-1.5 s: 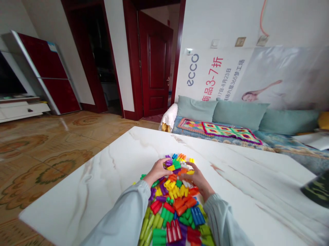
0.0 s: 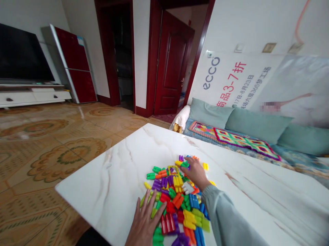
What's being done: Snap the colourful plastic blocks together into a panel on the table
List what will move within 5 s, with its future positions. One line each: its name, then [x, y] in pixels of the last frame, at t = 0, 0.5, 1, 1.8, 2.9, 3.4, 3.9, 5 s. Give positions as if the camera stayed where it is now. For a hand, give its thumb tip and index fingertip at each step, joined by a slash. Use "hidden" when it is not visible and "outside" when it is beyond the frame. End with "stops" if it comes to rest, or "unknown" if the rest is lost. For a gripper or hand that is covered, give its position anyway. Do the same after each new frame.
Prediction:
pile of colourful plastic blocks: [177, 198] [182, 202] [180, 202] [168, 186] [154, 177] [150, 175] [147, 174] [149, 166]
left hand: [164, 244]/[166, 204] [167, 186]/[166, 174] [165, 198]/[156, 173] [154, 217]/[149, 181] [181, 215]/[179, 215] [170, 207]/[173, 210] [167, 208]/[171, 207] [174, 175]/[177, 166]
right hand: [184, 167]/[184, 161] [172, 182]/[171, 181] [196, 182]/[196, 174] [177, 182]/[181, 173] unknown

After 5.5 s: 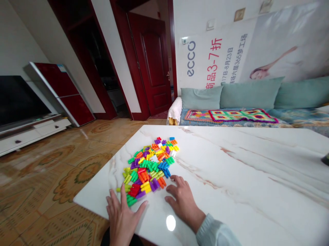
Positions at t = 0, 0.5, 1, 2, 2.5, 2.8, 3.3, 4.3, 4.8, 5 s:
pile of colourful plastic blocks: [149, 167] [151, 165] [150, 158] [154, 170] [167, 169] [179, 171] [190, 178] [192, 175] [192, 177] [190, 178]
left hand: [141, 198]/[123, 184] [146, 191]/[134, 174] [182, 154]/[179, 143] [144, 146]/[145, 145] [160, 147]/[162, 146] [171, 147]/[174, 147] [185, 150]/[188, 152] unknown
right hand: [169, 196]/[167, 190] [174, 182]/[171, 178] [187, 177]/[185, 179] [169, 145]/[172, 138] [176, 151]/[176, 147] [188, 155]/[188, 151] [204, 162]/[204, 160] [209, 164]/[213, 160] stops

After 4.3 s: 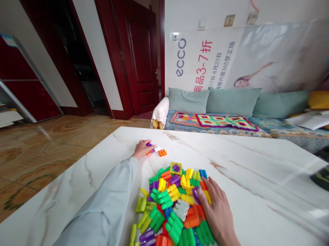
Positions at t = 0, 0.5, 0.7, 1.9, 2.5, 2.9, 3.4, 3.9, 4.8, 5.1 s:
pile of colourful plastic blocks: [175, 205] [174, 207] [173, 212] [174, 229] [177, 221] [178, 210] [177, 208] [169, 211] [167, 209] [167, 208]
right hand: [199, 190]/[203, 180] [198, 191]/[202, 180] [198, 191]/[201, 180] outside outside/[181, 226] [183, 196]/[180, 174] [205, 210]/[209, 195] [205, 183]/[205, 174] [200, 200]/[200, 185] [190, 207]/[198, 190]

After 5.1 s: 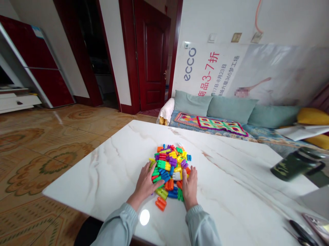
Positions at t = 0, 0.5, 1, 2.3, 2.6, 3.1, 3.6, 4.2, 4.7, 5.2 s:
orange plastic block: hidden [186, 172] [186, 172] hidden [199, 150] [196, 154] stops
orange plastic block: hidden hidden hidden [186, 171] [186, 171] [186, 171] [186, 171] [186, 171] [186, 171] [195, 178]
left hand: [162, 179]/[155, 162] [157, 178]/[154, 166] [155, 183]/[160, 179] [159, 184]/[163, 181] stops
right hand: [185, 172]/[191, 167] [186, 179]/[190, 172] [168, 184]/[171, 182] unknown

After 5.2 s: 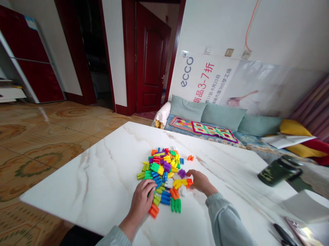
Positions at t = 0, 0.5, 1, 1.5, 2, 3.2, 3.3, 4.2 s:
orange plastic block: [189, 182] [192, 181] [165, 203] [188, 187] [193, 164] [191, 161] stops
left hand: [154, 188]/[157, 187] [153, 187]/[157, 186] [161, 192]/[162, 193] [156, 175]/[155, 166] [151, 195]/[147, 181] [148, 192]/[149, 184] [149, 195]/[153, 191] [154, 185]/[157, 182]
right hand: [192, 186]/[187, 176] [192, 182]/[191, 181] [158, 208]/[160, 206] [189, 187]/[189, 186] [194, 164]/[194, 164] [184, 175]/[183, 178] [185, 176]/[184, 179] [180, 183]/[181, 191]

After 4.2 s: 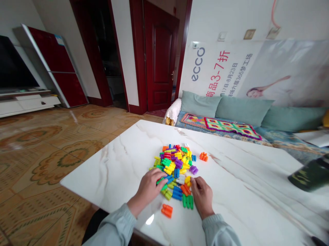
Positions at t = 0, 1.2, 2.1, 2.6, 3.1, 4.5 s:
orange plastic block: hidden [186, 148] [186, 145] [186, 144] [182, 169] [203, 161]
left hand: [165, 179]/[168, 177] [189, 149]/[188, 146] [190, 152]/[188, 145] [188, 140]/[188, 141] [183, 164]/[184, 168] [178, 180]/[178, 168]
right hand: [192, 179]/[193, 188] [193, 178]/[194, 188] [193, 177]/[193, 188] [193, 178]/[193, 187] [191, 172]/[191, 169] [209, 161]/[210, 163]

